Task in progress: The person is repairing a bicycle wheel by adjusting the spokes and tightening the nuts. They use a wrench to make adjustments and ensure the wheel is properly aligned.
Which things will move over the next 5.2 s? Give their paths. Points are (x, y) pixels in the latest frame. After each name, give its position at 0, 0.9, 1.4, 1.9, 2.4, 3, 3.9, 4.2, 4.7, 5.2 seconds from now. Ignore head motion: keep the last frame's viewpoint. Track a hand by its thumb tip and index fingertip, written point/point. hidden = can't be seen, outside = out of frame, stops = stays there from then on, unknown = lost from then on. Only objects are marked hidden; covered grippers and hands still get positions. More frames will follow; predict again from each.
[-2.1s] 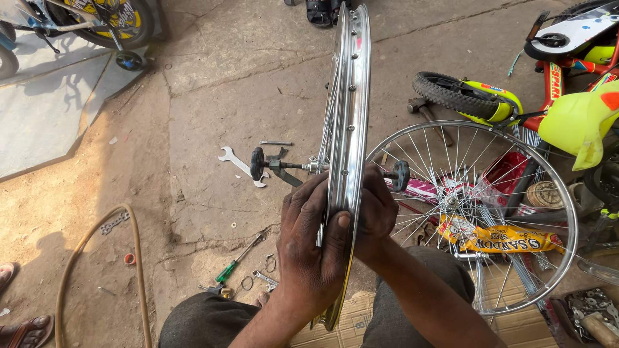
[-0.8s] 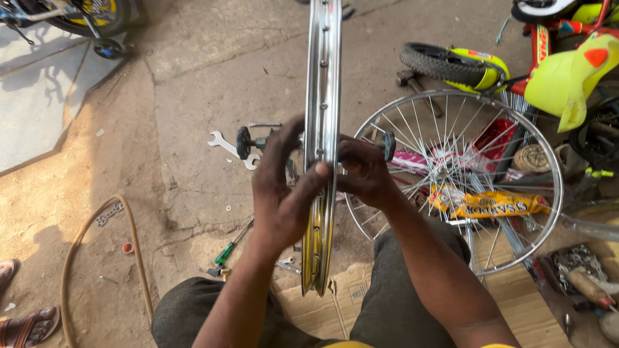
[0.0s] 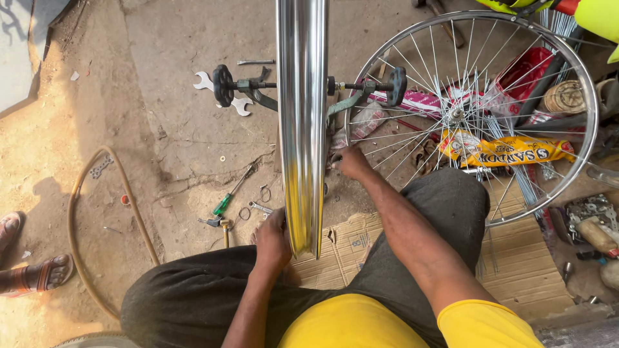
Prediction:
chrome spoked bicycle wheel: (302, 89) (319, 94) (321, 94) (328, 95) (322, 93) (308, 91) (307, 96) (299, 91) (310, 97) (297, 116)
left hand: (290, 224)/(289, 217) (310, 237)/(302, 218) (312, 238)/(304, 219) (305, 236)/(302, 218) (308, 236)/(304, 220) (299, 265)/(286, 267) (300, 257)/(300, 243) (300, 250)/(300, 246) (304, 243)/(298, 226) (283, 221)/(269, 167)
right hand: (333, 167)/(333, 162) (325, 144)/(321, 147) (324, 145)/(323, 147) (330, 140)/(327, 142) (332, 142)/(326, 146) (324, 166)/(329, 160) (325, 166)/(327, 165) (332, 167)/(327, 160) (324, 193)/(325, 183) (311, 152)/(311, 136)

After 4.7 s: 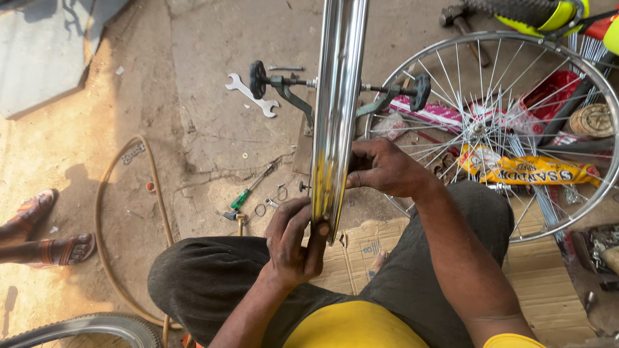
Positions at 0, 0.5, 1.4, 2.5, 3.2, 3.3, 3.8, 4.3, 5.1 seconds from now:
chrome spoked bicycle wheel: (339, 89) (331, 94) (329, 101) (335, 103) (335, 102) (335, 102) (330, 104) (331, 108) (340, 106)
left hand: (323, 221)/(319, 204) (314, 178)/(305, 131) (291, 182)/(289, 146) (295, 190)/(284, 154) (314, 187)/(306, 156) (310, 183)/(302, 151) (304, 191)/(296, 158) (311, 190)/(300, 152) (309, 224)/(331, 218)
right hand: (343, 182)/(345, 173) (337, 136)/(338, 119) (305, 149)/(329, 145) (313, 130)/(335, 126) (334, 149)/(330, 132) (336, 151)/(330, 131) (312, 178)/(307, 137) (323, 166)/(330, 147) (351, 232)/(342, 214)

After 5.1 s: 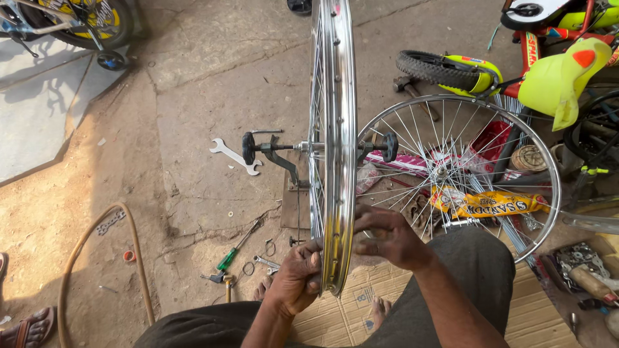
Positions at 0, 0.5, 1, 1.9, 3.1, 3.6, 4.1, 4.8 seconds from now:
chrome spoked bicycle wheel: (335, 147) (340, 151) (345, 142) (316, 141) (306, 139) stops
small round metal spoke wrench: hidden hidden hidden (335, 228) (336, 235) (334, 248) (332, 256) (331, 245)
left hand: (314, 251)/(332, 248) (319, 257)/(312, 245) (308, 153)/(305, 141) (298, 215)/(303, 221) (288, 210)/(293, 217) stops
right hand: (354, 251)/(345, 236) (323, 257)/(322, 242) (325, 247)/(322, 240) (337, 226)/(334, 220) (337, 235)/(334, 230) (339, 251)/(332, 246) (335, 256)/(330, 246) (336, 259)/(330, 244)

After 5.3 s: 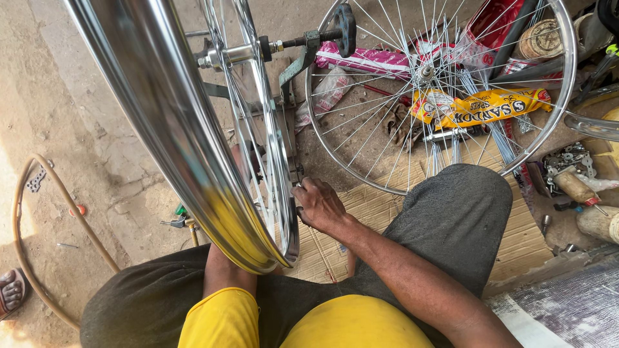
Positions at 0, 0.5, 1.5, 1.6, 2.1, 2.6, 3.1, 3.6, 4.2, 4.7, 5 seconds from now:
chrome spoked bicycle wheel: (203, 70) (203, 70) (203, 70) (203, 70) (203, 70) (206, 70) (217, 78) (226, 88) (262, 91) (245, 100) (229, 81)
small round metal spoke wrench: (298, 188) (296, 188) (298, 188) (298, 189) (300, 211) (302, 241) (294, 189) (290, 203) hidden hidden hidden
left hand: (255, 147)/(261, 154) (256, 147)/(262, 154) (258, 147)/(262, 156) (259, 147)/(262, 156) (257, 146)/(261, 154) (256, 144)/(260, 151) (270, 190)/(272, 192) (280, 211)/(279, 207) (264, 215)/(278, 215) (125, 276)/(157, 213) (46, 239)/(74, 183)
right hand: (304, 205)/(296, 191) (298, 205)/(296, 191) (287, 208)/(298, 197) (288, 206)/(299, 199) (314, 209)/(307, 208) (303, 261)/(304, 248) (294, 190)/(288, 180) (296, 198)/(288, 194) (294, 215)/(282, 208) (248, 174)/(211, 147) (236, 183)/(172, 135)

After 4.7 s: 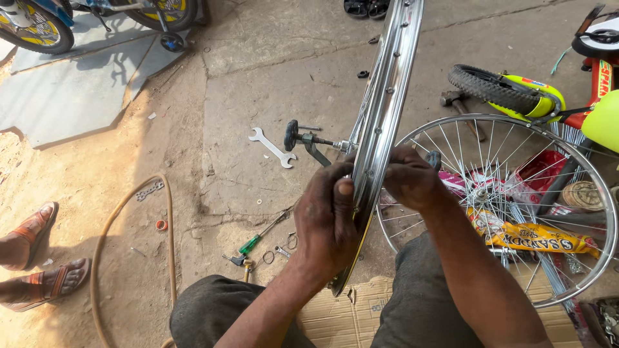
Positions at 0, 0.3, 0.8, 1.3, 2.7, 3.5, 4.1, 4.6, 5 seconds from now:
chrome spoked bicycle wheel: (372, 145) (370, 138) (373, 134) (374, 138) (368, 138) (362, 137) (366, 137) stops
left hand: (344, 182)/(349, 169) (330, 156)/(336, 143) (346, 159)/(344, 148) (361, 162)/(345, 134) (357, 165)/(354, 153) (364, 170)/(348, 133) (360, 173)/(357, 156) stops
right hand: (384, 170)/(356, 159) (383, 169)/(350, 145) (354, 177)/(346, 157) (388, 168)/(357, 142) (375, 143)/(375, 134) (374, 120)/(353, 122) (398, 93)/(389, 97) (397, 98)/(385, 92) (400, 97)/(381, 91)

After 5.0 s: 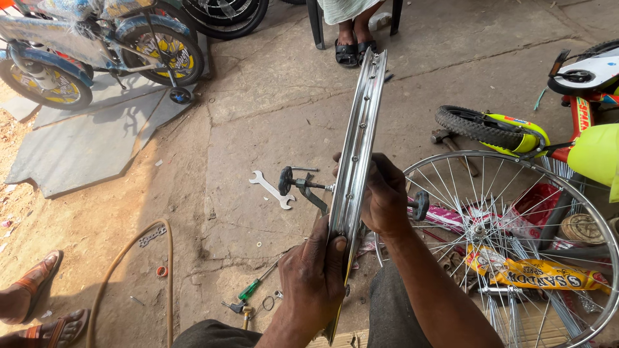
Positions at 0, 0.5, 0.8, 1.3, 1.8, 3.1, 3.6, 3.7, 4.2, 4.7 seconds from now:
chrome spoked bicycle wheel: (351, 189) (349, 190) (350, 189) (346, 191) (359, 199) (349, 195) (351, 195) (350, 194) (353, 195) (348, 198)
left hand: (340, 238)/(336, 218) (340, 238)/(334, 216) (341, 237)/(334, 214) (334, 229)/(331, 210) (347, 245)/(345, 238) (336, 236)/(334, 212) (336, 239)/(335, 220) (334, 238)/(334, 218) (342, 239)/(341, 216) (337, 230)/(330, 205)
right hand: (369, 167)/(353, 161) (361, 175)/(360, 160) (364, 174)/(362, 158) (359, 152)/(348, 150) (412, 189)/(405, 178) (361, 190)/(345, 187) (361, 188)/(344, 191) (352, 180)/(332, 186) (379, 150)/(373, 166) (353, 209)/(344, 201)

